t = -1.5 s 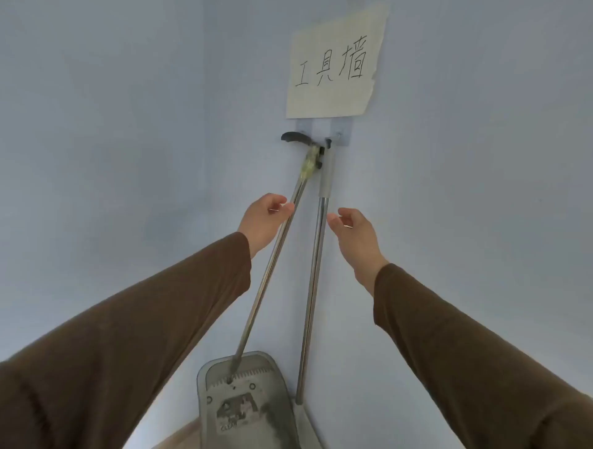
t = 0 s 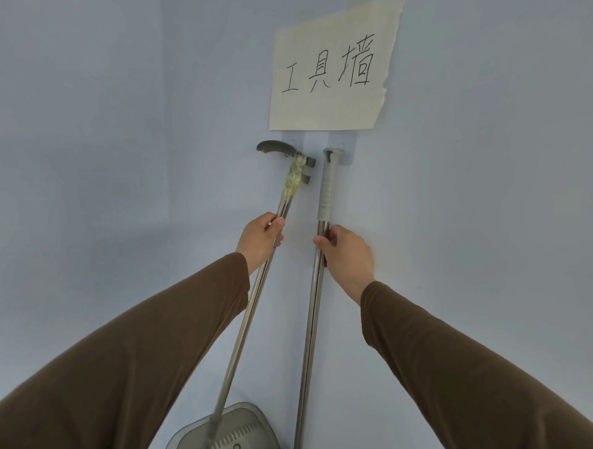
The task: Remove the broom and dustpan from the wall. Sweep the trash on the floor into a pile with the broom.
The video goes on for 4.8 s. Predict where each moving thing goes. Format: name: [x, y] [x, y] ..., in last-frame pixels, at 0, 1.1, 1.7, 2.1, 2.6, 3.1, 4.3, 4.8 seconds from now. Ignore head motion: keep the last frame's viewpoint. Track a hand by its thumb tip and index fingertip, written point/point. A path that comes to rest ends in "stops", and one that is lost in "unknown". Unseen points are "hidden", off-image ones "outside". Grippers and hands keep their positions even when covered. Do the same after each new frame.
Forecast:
grey broom with metal handle: [313, 305] [305, 347] outside outside hidden hidden hidden hidden
long-handled translucent dustpan: [227, 384] [191, 439] outside outside hidden hidden hidden hidden
left hand: [280, 219]/[283, 227] [254, 245]/[253, 256] outside outside unknown
right hand: [318, 234]/[326, 245] [310, 256]/[318, 265] [311, 413]/[308, 394] outside unknown

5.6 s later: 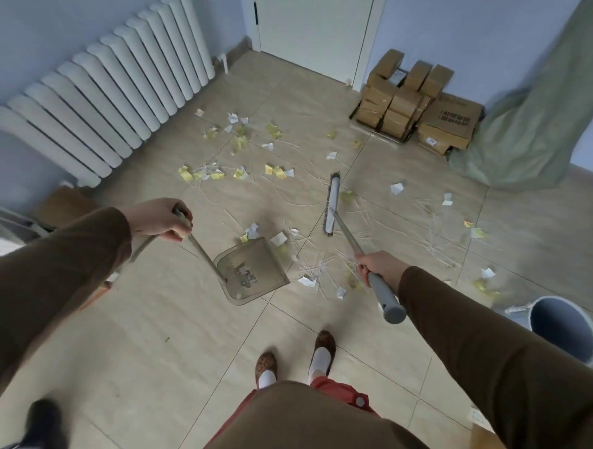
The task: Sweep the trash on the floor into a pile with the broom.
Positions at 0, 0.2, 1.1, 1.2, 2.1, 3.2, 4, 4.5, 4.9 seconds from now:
grey broom with metal handle: [352, 241] [331, 249] [304, 270] [305, 271] [307, 288] [388, 310] [573, 344] [496, 294] [552, 284]
long-handled translucent dustpan: [227, 274] [197, 296] [175, 315] [177, 317] [188, 337] [237, 321] stops
yellow and white scraps and strings: [306, 208] [306, 208] [306, 208] [306, 208] [306, 208] [306, 208] [306, 208] [417, 209] [424, 198]
left hand: [187, 234]/[188, 224] [159, 253]/[160, 244] [131, 289]/[136, 277] [134, 290]/[140, 278] [132, 325]/[146, 313] [308, 275]/[310, 259] [462, 289]/[461, 283] [452, 266]/[449, 264] [460, 256]/[458, 255]
right hand: [353, 255]/[358, 264] [332, 262]/[337, 271] [302, 281]/[308, 290] [303, 282]/[309, 291] [304, 297]/[310, 308] [385, 336]/[384, 341] [561, 364]/[547, 358] [489, 312]/[484, 307] [545, 304]/[539, 298]

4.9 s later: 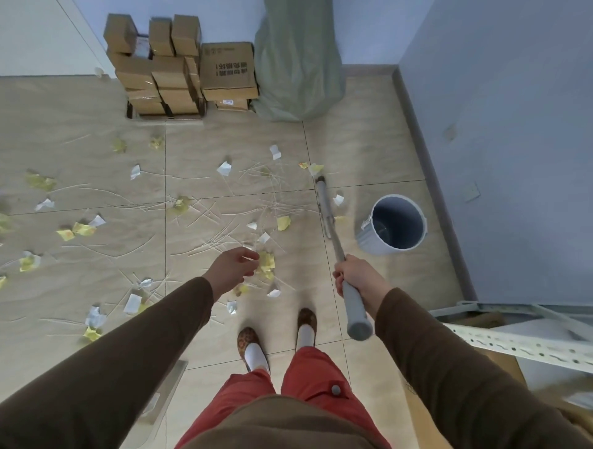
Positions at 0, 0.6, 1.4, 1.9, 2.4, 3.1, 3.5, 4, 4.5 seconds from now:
grey broom with metal handle: [336, 245] [334, 221] [337, 163] [313, 177] [290, 139] [289, 119] [260, 168] [290, 215] [263, 266]
yellow and white scraps and strings: [176, 236] [209, 205] [219, 193] [195, 188] [193, 180] [187, 169] [177, 181] [145, 228] [133, 260]
left hand: [256, 264]/[258, 261] [278, 236]/[278, 233] [277, 200]/[278, 198] [251, 199]/[254, 198] [240, 179]/[242, 179] [241, 167]/[242, 167] [219, 181]/[221, 182] [198, 235]/[201, 233] [187, 287]/[190, 284]
right hand: [339, 269]/[333, 266] [338, 242]/[331, 240] [335, 184]/[331, 186] [322, 195]/[321, 190] [296, 155]/[296, 150] [298, 133]/[295, 131] [279, 182]/[273, 177] [295, 236]/[296, 228] [267, 291]/[268, 282]

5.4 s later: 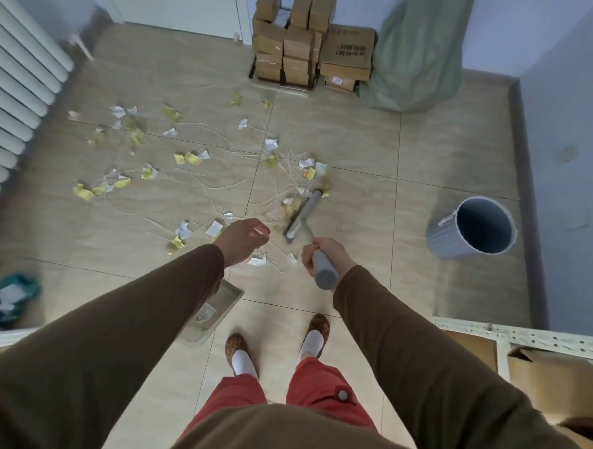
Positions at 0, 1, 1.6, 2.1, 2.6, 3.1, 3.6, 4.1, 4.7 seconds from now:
grey broom with metal handle: [309, 233] [273, 265] [192, 234] [105, 251] [131, 241] [117, 204] [152, 126] [98, 106] outside
yellow and white scraps and strings: [222, 181] [172, 183] [155, 165] [122, 172] [91, 175] [111, 145] [148, 87] [119, 70] [76, 76]
left hand: [266, 239]/[268, 237] [183, 254]/[188, 252] [137, 229]/[143, 226] [69, 245]/[75, 244] [56, 251]/[65, 248] [72, 217]/[80, 216] [100, 157]/[106, 157] [68, 129]/[73, 132] outside
right hand: [309, 245]/[309, 242] [293, 271]/[290, 264] [210, 238]/[210, 238] [117, 252]/[120, 250] [141, 246]/[146, 250] [129, 207]/[135, 209] [169, 129]/[173, 125] [117, 112]/[120, 105] [7, 119]/[3, 115]

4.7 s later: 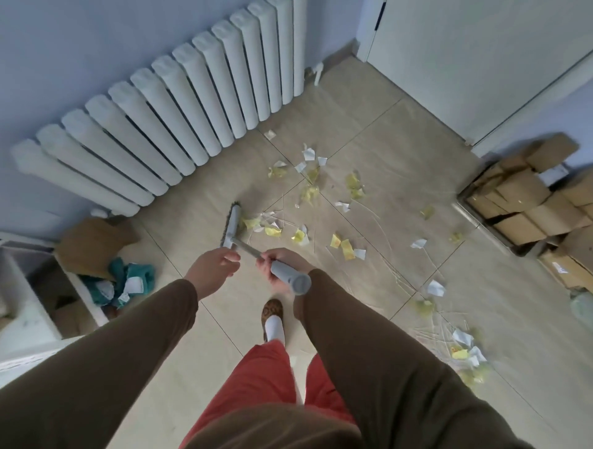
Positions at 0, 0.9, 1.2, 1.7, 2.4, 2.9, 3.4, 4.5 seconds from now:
grey broom with metal handle: [253, 253] [310, 220] [335, 225] [282, 133] [351, 183] [388, 161] [465, 231] [505, 289]
yellow and white scraps and strings: [357, 255] [399, 247] [388, 233] [373, 196] [388, 201] [415, 236] [469, 253] [467, 282]
left hand: [235, 264]/[238, 261] [288, 220]/[290, 220] [278, 207]/[281, 207] [252, 154]/[255, 155] [286, 155]/[290, 154] [328, 163]/[329, 164] [404, 181]/[404, 182] [436, 207]/[436, 208]
right hand: [261, 257]/[262, 258] [322, 234]/[322, 235] [344, 241]/[343, 244] [288, 145]/[287, 147] [356, 196]/[354, 197] [391, 170]/[387, 172] [463, 247]/[463, 248] [498, 305]/[501, 306]

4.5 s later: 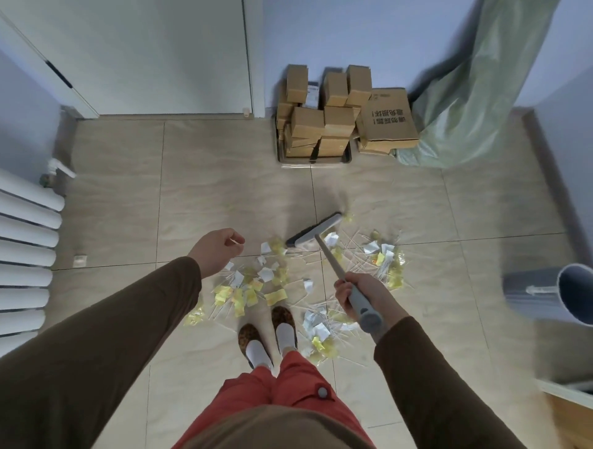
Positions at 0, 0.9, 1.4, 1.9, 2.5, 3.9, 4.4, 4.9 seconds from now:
grey broom with metal handle: [334, 262] [348, 295] [299, 320] [262, 354] [369, 365] [487, 404] [548, 438] [574, 440]
yellow and white scraps and strings: [310, 282] [352, 285] [342, 298] [326, 314] [368, 325] [478, 321] [511, 369] [521, 374]
left hand: [241, 246]/[243, 244] [275, 318]/[274, 315] [257, 361]/[258, 356] [237, 399]/[236, 392] [291, 363]/[291, 357] [433, 397]/[423, 391] outside outside
right hand: [340, 277]/[341, 280] [357, 319]/[354, 310] [329, 346]/[314, 327] [279, 362]/[281, 362] [398, 390]/[385, 372] [502, 403]/[502, 400] outside/[557, 433] outside/[577, 429]

